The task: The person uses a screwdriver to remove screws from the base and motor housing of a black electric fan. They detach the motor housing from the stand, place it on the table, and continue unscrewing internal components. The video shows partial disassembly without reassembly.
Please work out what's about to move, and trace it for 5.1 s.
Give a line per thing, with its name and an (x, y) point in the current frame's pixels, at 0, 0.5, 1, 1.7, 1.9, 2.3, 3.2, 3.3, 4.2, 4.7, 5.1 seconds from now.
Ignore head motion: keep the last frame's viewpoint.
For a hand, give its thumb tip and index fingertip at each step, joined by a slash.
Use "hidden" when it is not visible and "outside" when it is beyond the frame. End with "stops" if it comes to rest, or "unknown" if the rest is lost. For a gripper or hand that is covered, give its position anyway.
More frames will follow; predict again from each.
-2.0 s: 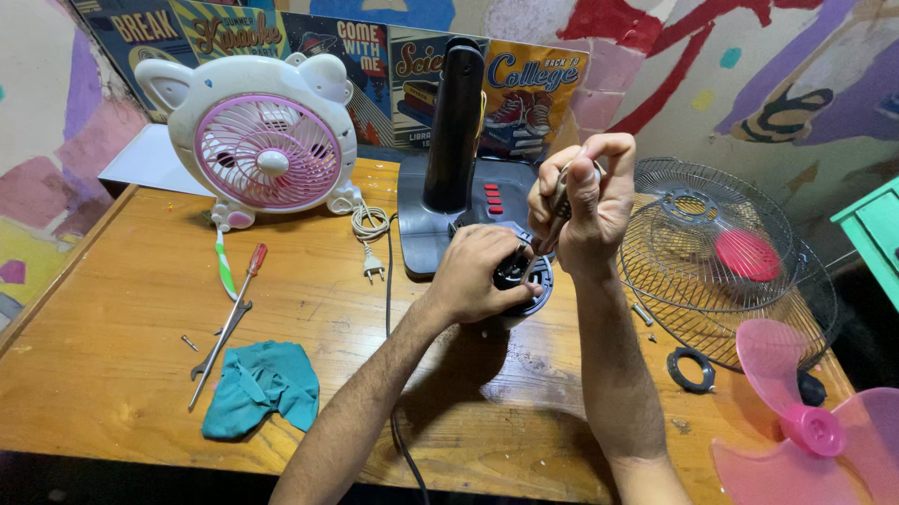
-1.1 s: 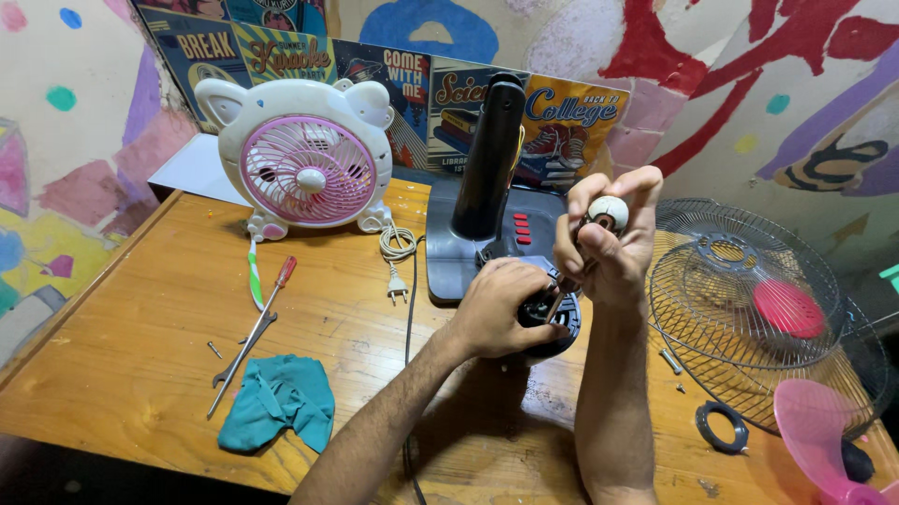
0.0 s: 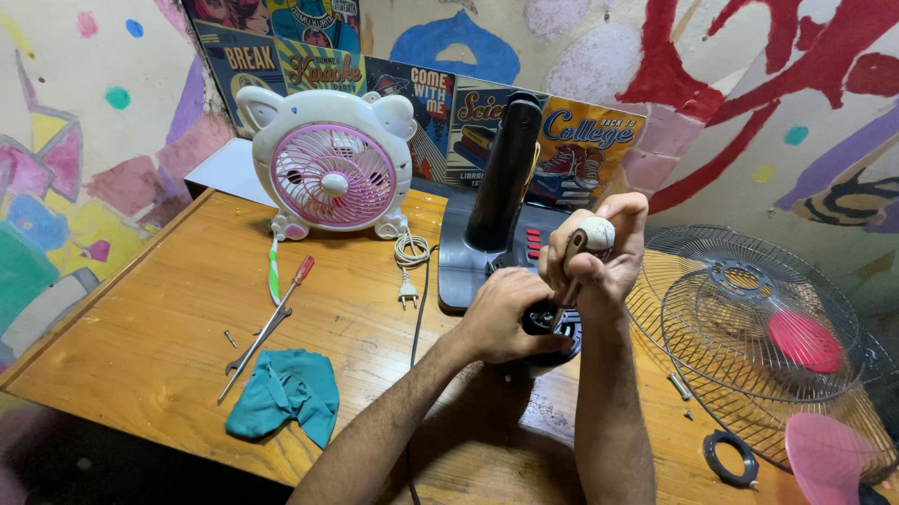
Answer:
screwdriver with black and white handle: (580, 255) (586, 260) (593, 264) (584, 267) (585, 268) (591, 268) (586, 274) (583, 275) (592, 264) (595, 260) (581, 269)
left hand: (568, 347)/(554, 310) (565, 347)/(548, 309) (543, 334)/(552, 297) (549, 328)/(546, 284) (548, 329)/(536, 300) (551, 333)/(560, 321) (566, 336)/(549, 327) (567, 334)/(547, 324) (561, 328)/(560, 313) (572, 329)/(553, 320) (572, 331)/(556, 317)
right hand: (590, 258)/(606, 214) (645, 262)/(601, 204) (649, 227)/(585, 229) (638, 230)/(569, 220) (655, 264)/(600, 216) (642, 229)/(576, 236) (592, 257)/(621, 226) (603, 260)/(608, 223) (578, 256)/(615, 221) (584, 249)/(621, 213) (607, 254)/(606, 223)

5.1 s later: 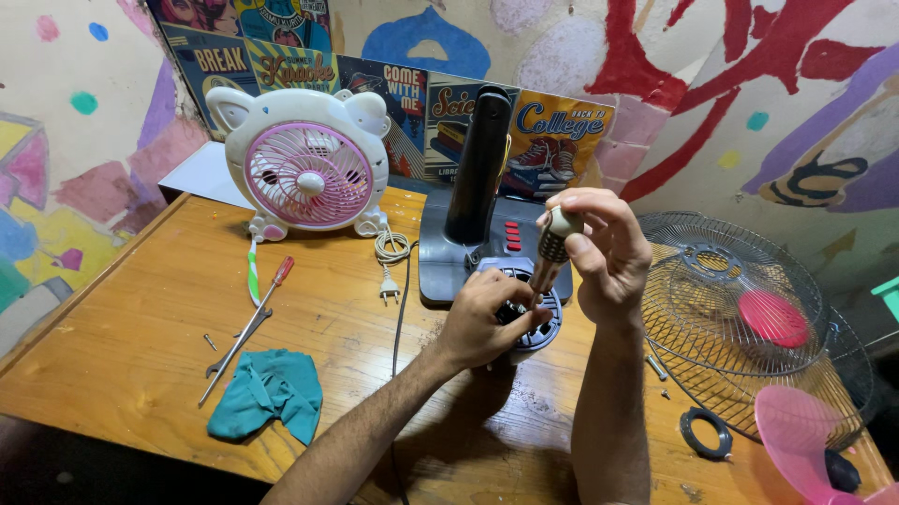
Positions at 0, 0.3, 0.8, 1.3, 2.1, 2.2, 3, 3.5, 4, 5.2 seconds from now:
left hand: (547, 317)/(532, 304) (533, 315)/(541, 300) (537, 317)/(533, 305) (543, 315)/(524, 309) (538, 318)/(540, 302) (539, 318)/(539, 302) (547, 321)/(526, 314) (544, 324)/(520, 317) (533, 329)/(533, 310) (538, 322)/(517, 313)
right hand: (573, 239)/(571, 208) (589, 225)/(567, 203) (553, 232)/(587, 203) (543, 226)/(566, 194) (561, 248)/(581, 209) (547, 238)/(586, 207) (542, 241)/(580, 207) (568, 233)/(584, 195) (587, 229)/(575, 189) (521, 239)/(558, 195)

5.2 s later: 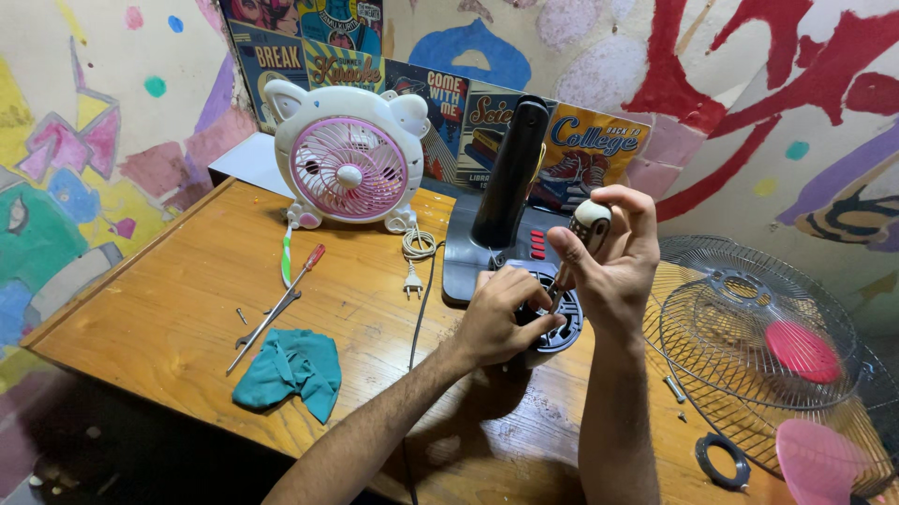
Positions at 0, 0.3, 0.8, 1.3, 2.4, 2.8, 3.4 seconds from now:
screwdriver with black and white handle: (577, 248) (579, 250) (578, 252) (596, 259) (586, 258) (580, 256) (598, 257)
right hand: (557, 236)/(597, 197) (565, 231)/(598, 192) (610, 240)/(598, 193) (601, 239)/(619, 203) (577, 232)/(595, 202) (598, 229)/(609, 196) (617, 218)/(605, 189)

